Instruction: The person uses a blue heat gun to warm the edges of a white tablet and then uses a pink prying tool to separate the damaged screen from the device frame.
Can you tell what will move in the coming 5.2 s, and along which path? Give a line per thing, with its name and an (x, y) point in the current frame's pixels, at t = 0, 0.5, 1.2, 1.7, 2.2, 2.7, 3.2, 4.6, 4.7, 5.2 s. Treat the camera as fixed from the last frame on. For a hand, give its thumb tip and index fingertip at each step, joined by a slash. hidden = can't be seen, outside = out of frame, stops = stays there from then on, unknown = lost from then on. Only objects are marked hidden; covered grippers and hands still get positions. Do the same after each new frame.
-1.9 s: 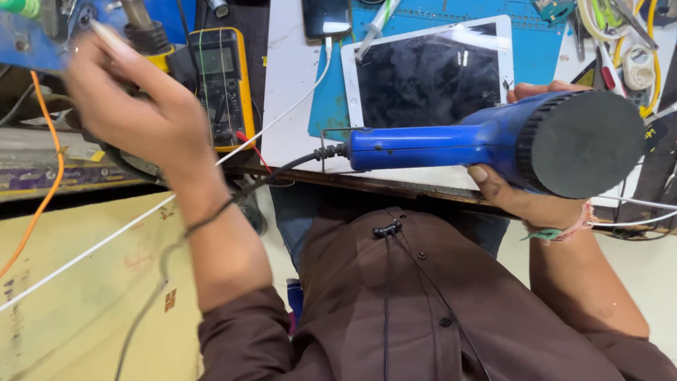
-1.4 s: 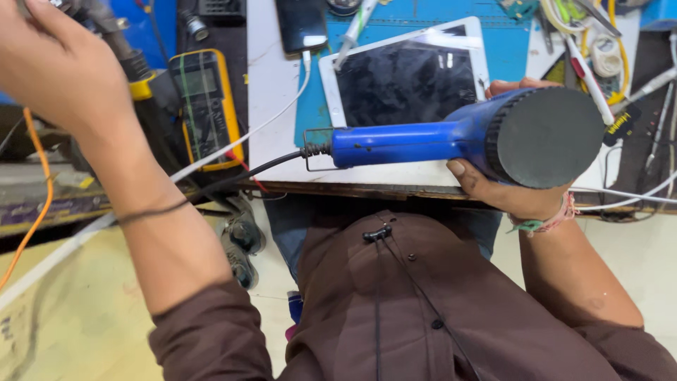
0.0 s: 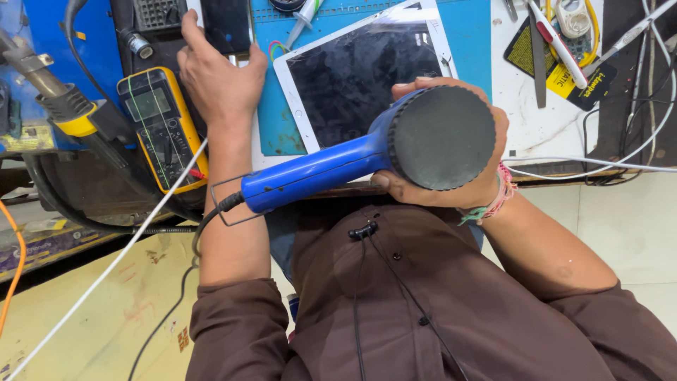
blue heat gun: (389, 146) (340, 181) (445, 140) (483, 59) (506, 19) (491, 26) outside (285, 53) (266, 58) (269, 103)
white tablet with cracked screen: (365, 80) (365, 80) (365, 80) (381, 110) (376, 105) (377, 114) (374, 104) (397, 96) stops
white and green syringe tube: (304, 19) (304, 19) outside outside hidden hidden hidden hidden hidden hidden
left hand: (253, 45)/(189, 9) (296, 53)/(277, 38) (312, 3)/outside (392, 46)/(384, 18) (394, 49)/(397, 38) (315, 116)/(307, 96) (299, 135)/(284, 108) (258, 90)/(264, 78) (262, 91)/(270, 82) (257, 92)/(263, 75)
right hand: (383, 180)/(424, 83) (338, 202)/(361, 115) (431, 171)/(496, 75) (459, 82)/outside (492, 50)/outside (479, 60)/outside (495, 23)/outside unknown

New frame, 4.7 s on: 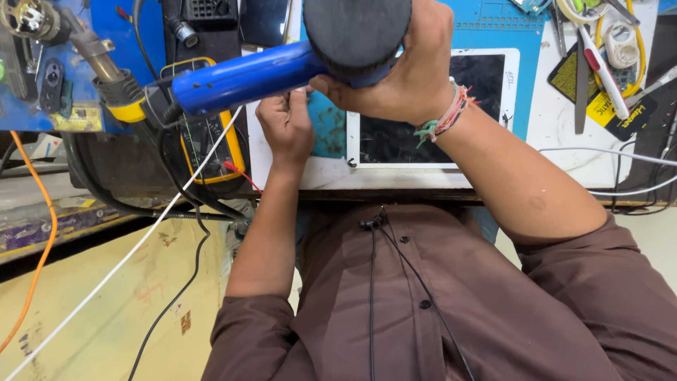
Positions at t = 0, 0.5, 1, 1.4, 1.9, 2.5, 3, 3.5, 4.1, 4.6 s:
blue heat gun: (315, 53) (315, 96) (304, 149) (306, 156) (310, 160) (484, 155) (434, 168) (562, 141) (588, 58) (556, 110)
left hand: (297, 85)/(305, 77) (292, 85)/(300, 69) (279, 74)/(298, 65) (278, 70)/(296, 62) (274, 72)/(295, 62) (349, 110)/(357, 100) (380, 119)/(385, 112) (391, 137)/(392, 120) stops
right hand: (321, 81)/outside (315, 120)/(342, 42) (321, 162)/(339, 81) (326, 175)/(336, 92) (329, 178)/(342, 92) (463, 181)/(506, 110) (431, 192)/(479, 112) (542, 160)/(622, 98) (565, 81)/outside (546, 134)/(639, 72)

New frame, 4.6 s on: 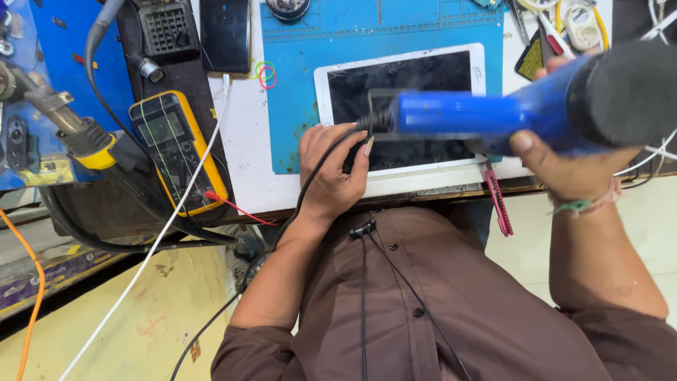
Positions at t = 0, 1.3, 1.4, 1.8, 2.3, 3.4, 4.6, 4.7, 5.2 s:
blue heat gun: (529, 112) (420, 180) (390, 195) (318, 225) (268, 150) (228, 69) (229, 87) stops
white tablet with cracked screen: (401, 111) (401, 111) (401, 111) (401, 111) (401, 111) (401, 111) (407, 95) (405, 92) (414, 106)
pink utility knife: (497, 201) (497, 201) (497, 201) (497, 201) (502, 192) (497, 186) (501, 165) (502, 164) (509, 101)
left hand: (364, 151)/(363, 134) (376, 269)/(380, 231) (359, 251)/(336, 193) (293, 255)/(288, 209) (272, 199)/(245, 167) (219, 129)/(192, 66) (373, 105)/(339, 57) (373, 80)/(340, 34) (367, 139)/(334, 101)
right hand: (521, 138)/(607, 67) (411, 204)/(462, 119) (386, 214)/(420, 132) (345, 256)/(355, 183) (487, 191)/(509, 176) (486, 178)/(500, 170) (488, 160)/(499, 153) (488, 158)/(499, 150) (502, 113)/(510, 102)

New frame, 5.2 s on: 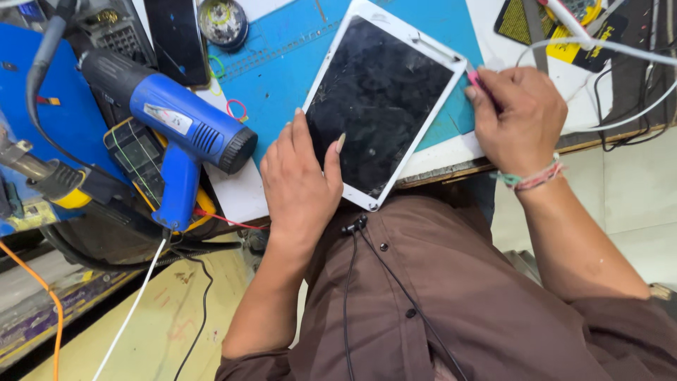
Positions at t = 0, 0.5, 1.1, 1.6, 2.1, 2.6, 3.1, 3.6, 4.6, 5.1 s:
white tablet with cracked screen: (379, 104) (372, 125) (372, 123) (372, 123) (372, 123) (373, 123) (371, 124) (373, 124) stops
pink utility knife: (477, 83) (455, 61) (453, 61) (451, 65) (450, 68) (449, 74) (447, 71) (448, 81) (447, 95) (449, 106)
left hand: (337, 144)/(297, 111) (337, 183)/(304, 161) (340, 183)/(306, 159) (340, 182)/(305, 159) (341, 184)/(306, 161) stops
right hand: (474, 95)/(480, 82) (460, 69)/(459, 57) (460, 74)/(459, 59) (456, 73)/(456, 61) (459, 76)/(456, 65) (460, 81)/(455, 71) (463, 71)/(453, 67) (461, 82)/(451, 79) (475, 93)/(450, 90) (480, 102)/(449, 99)

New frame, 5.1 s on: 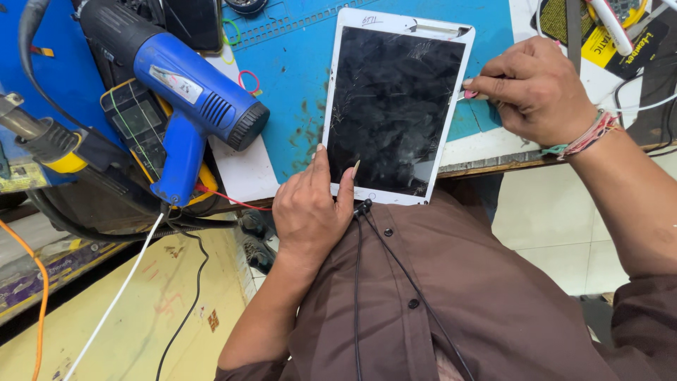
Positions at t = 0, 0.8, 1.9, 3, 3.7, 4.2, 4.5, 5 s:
white tablet with cracked screen: (394, 106) (394, 105) (392, 105) (383, 111) (383, 114) (373, 119) stops
pink utility knife: (472, 94) (466, 118) (464, 124) (448, 149) (518, 132) (529, 115) (489, 141) (493, 140)
left hand: (350, 172)/(319, 146) (348, 170)/(319, 146) (371, 148)/(317, 103) (450, 97)/(372, 6) (447, 109)/(406, 7) unknown
right hand: (502, 94)/(471, 87) (488, 125)/(463, 114) (469, 128)/(466, 115) (448, 151)/(455, 141) (513, 127)/(515, 93) (519, 125)/(520, 105) (491, 150)/(491, 134) (497, 142)/(495, 137)

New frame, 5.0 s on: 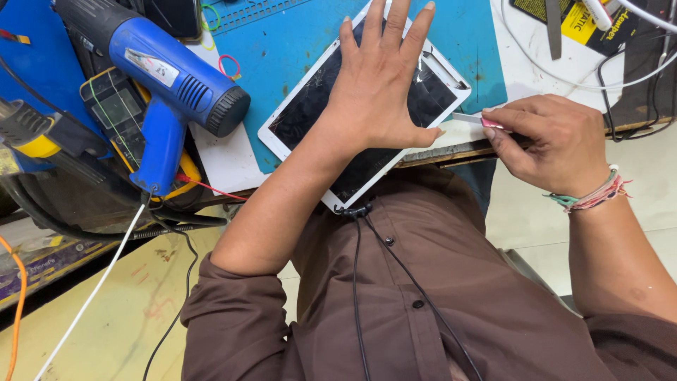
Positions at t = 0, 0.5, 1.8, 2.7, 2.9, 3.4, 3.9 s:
white tablet with cracked screen: (365, 106) (366, 105) (371, 118) stops
pink utility knife: (490, 123) (488, 104) (465, 85) (479, 91) stops
left hand: (430, 130)/(425, 6) (434, 129)/(416, 1) (450, 150)/(396, 30) (460, 158)/(398, 33) stops
right hand: (493, 125)/(492, 120) (488, 110)/(492, 97) (466, 91)/(467, 81) (481, 95)/(481, 87) (482, 93)/(483, 82) stops

